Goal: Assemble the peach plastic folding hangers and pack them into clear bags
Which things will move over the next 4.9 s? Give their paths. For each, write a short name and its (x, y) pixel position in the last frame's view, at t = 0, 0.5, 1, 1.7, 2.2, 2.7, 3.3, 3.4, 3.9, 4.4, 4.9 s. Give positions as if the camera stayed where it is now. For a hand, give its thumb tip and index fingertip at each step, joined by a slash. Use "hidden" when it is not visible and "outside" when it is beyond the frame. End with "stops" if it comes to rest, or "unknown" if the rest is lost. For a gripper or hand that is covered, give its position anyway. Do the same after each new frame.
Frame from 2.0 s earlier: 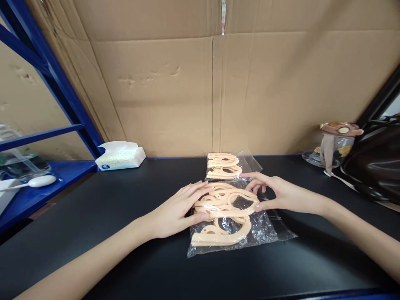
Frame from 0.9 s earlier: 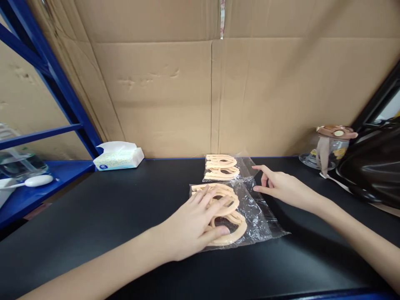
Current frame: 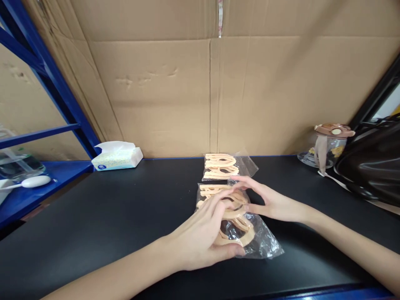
clear plastic bag for hangers: (234, 222) (228, 219) (232, 226) (243, 239) (247, 230) (249, 208) (217, 162) (216, 162) (214, 160) (215, 160) (221, 162)
clear plastic bag for hangers: (227, 166) (227, 166) (227, 166) (227, 166) (233, 167) (223, 160) (218, 176) stops
left hand: (243, 256)/(243, 209) (250, 273)/(257, 237) (250, 264)/(250, 263) (245, 223)/(250, 218) (249, 160)/(260, 160) (222, 169)/(224, 170) (204, 180)/(211, 175) (203, 180)/(208, 179) (207, 176)/(211, 166) (212, 195)/(217, 175) (220, 214)/(225, 198)
right hand: (243, 207)/(230, 179) (237, 198)/(223, 189) (235, 195)/(234, 192) (234, 193)/(255, 203) (239, 191)/(258, 198) (246, 172)/(250, 183) (214, 146)/(223, 155) (211, 148)/(221, 154) (208, 143)/(215, 139) (229, 173)/(229, 176) (233, 209)/(223, 195)

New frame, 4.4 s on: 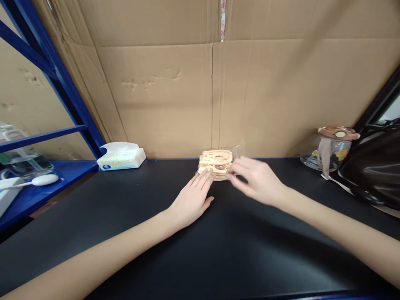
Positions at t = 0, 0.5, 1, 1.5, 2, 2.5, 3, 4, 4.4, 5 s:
clear plastic bag for hangers: (216, 161) (222, 163) (222, 163) (222, 163) (223, 161) (221, 160) (224, 180) (234, 162) (279, 167) (293, 171)
clear plastic bag for hangers: (219, 177) (219, 177) (219, 177) (219, 177) (219, 177) (219, 177) hidden hidden hidden (219, 163)
left hand: (213, 196)/(217, 176) (220, 214)/(225, 199) (220, 215)/(226, 199) (220, 214)/(225, 198) (207, 168)/(207, 163) (211, 153)/(210, 152) (207, 173)/(208, 163) (213, 147)/(214, 148) unknown
right hand: (229, 174)/(229, 177) (233, 210)/(224, 196) (234, 211)/(223, 195) (234, 210)/(224, 194) (250, 160)/(243, 158) (228, 153)/(229, 156) (235, 170)/(230, 165) (258, 157)/(262, 148) (293, 162)/(293, 161) (235, 155)/(229, 159)

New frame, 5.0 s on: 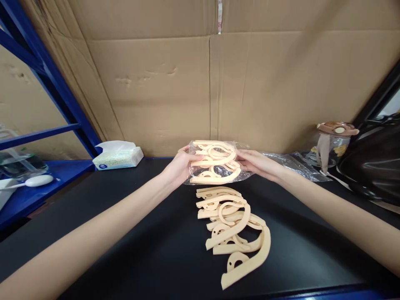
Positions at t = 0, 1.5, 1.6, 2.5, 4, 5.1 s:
clear plastic bag for hangers: (217, 163) hidden hidden (286, 158) stops
peach folding hanger: hidden hidden hidden (229, 149) (256, 152) (214, 142)
left hand: (207, 159)/(202, 147) (216, 165)/(213, 155) (211, 171)/(209, 165) (215, 144)/(213, 141) (200, 151)/(199, 153) (217, 146)/(213, 150)

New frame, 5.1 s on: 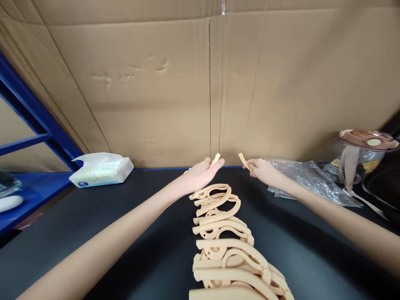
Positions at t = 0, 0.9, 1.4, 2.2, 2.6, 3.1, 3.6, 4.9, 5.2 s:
peach folding hanger: (216, 160) (230, 152) (231, 164) (255, 165) (248, 159) (224, 163) (257, 153) (249, 175) hidden
peach folding hanger: (212, 194) (212, 194) (212, 194) (212, 194) (212, 194) (212, 194) (212, 194) (213, 200) (220, 184)
peach hanger hook: hidden hidden hidden (221, 169) (226, 180) stops
curved peach hanger arm: (246, 163) (252, 177) stops
left hand: (220, 165)/(215, 169) (221, 145)/(221, 156) (226, 156)/(223, 169) (221, 160)/(222, 167) (227, 161)/(226, 174) (223, 158)/(225, 169) (200, 158)/(198, 169) (206, 199)/(204, 197) (213, 175)/(210, 174)
right hand: (246, 166)/(243, 172) (235, 148)/(230, 149) (242, 161)/(239, 163) (243, 160)/(245, 166) (252, 150)/(261, 151) (238, 167)/(234, 164) (253, 144)/(248, 150) (256, 181)/(250, 181) (240, 172)/(233, 169)

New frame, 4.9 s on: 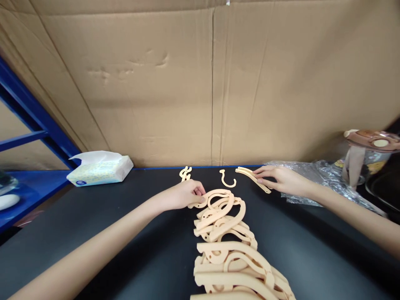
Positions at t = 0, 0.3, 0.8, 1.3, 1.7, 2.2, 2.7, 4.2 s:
peach folding hanger: (214, 200) (223, 185) (232, 157) (276, 165) (237, 166) (220, 165) (211, 163) (231, 152)
small peach hanger end piece: hidden hidden hidden (207, 155) (187, 178) hidden hidden hidden
left hand: (208, 200)/(205, 197) (215, 176)/(212, 174) (214, 144)/(213, 154) (210, 150)/(209, 162) (196, 156)/(197, 163) (220, 178)/(226, 171) (209, 167)/(214, 167) (228, 146)/(213, 159)
right hand: (258, 182)/(252, 181) (243, 172)/(236, 169) (233, 148)/(229, 148) (233, 145)/(236, 154) (254, 139)/(256, 144) (254, 152)/(263, 149) (235, 177)/(229, 157) (238, 154)/(234, 148)

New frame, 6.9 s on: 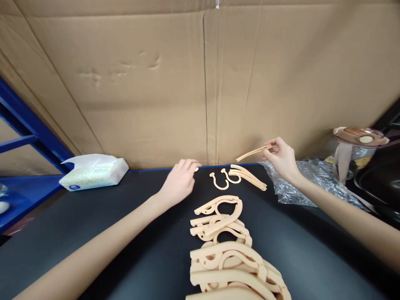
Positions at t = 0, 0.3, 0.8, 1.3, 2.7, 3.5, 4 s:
peach folding hanger: (253, 152) (248, 166) hidden hidden hidden hidden hidden
peach hanger hook: (232, 178) (232, 178) (232, 178) (232, 178) (227, 176) (221, 176) (221, 176)
peach hanger hook: (219, 182) (222, 184) (221, 181) (216, 178) (227, 180) (220, 179) (220, 179)
left hand: (189, 177)/(201, 168) (205, 191)/(231, 181) (204, 185)/(230, 181) (217, 183)/(218, 184) (224, 183)/(229, 187) (207, 208)/(209, 203) (214, 197)/(194, 211)
right hand: (263, 150)/(264, 148) (261, 169)/(259, 170) (252, 175)/(249, 173) (251, 177)/(253, 178) (276, 189)/(280, 172) (244, 181)/(242, 178) (222, 187)/(223, 191)

